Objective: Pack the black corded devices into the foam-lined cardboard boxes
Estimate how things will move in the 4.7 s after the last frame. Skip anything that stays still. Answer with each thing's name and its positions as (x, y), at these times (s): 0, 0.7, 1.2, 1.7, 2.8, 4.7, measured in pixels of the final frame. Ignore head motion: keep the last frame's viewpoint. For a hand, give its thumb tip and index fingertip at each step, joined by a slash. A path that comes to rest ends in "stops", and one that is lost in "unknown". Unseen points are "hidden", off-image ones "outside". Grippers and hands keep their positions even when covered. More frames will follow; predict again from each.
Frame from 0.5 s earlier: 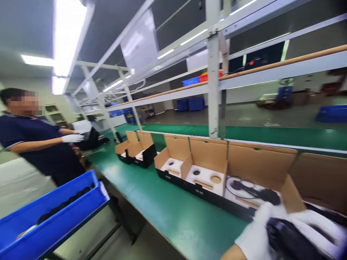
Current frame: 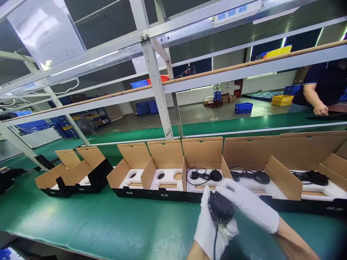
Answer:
black round corded device: (221, 208) (220, 214) (213, 208) (224, 220) (224, 207) (161, 177)
left hand: (208, 187)/(224, 202) (205, 188)/(221, 196) (197, 189)/(210, 193) outside/(193, 201) (230, 244)/(196, 195) (124, 178)/(133, 174)
right hand: (216, 187)/(224, 197) (215, 189)/(219, 198) (227, 196)/(219, 186) (231, 245)/(217, 197) (232, 196)/(211, 197) (168, 161)/(165, 158)

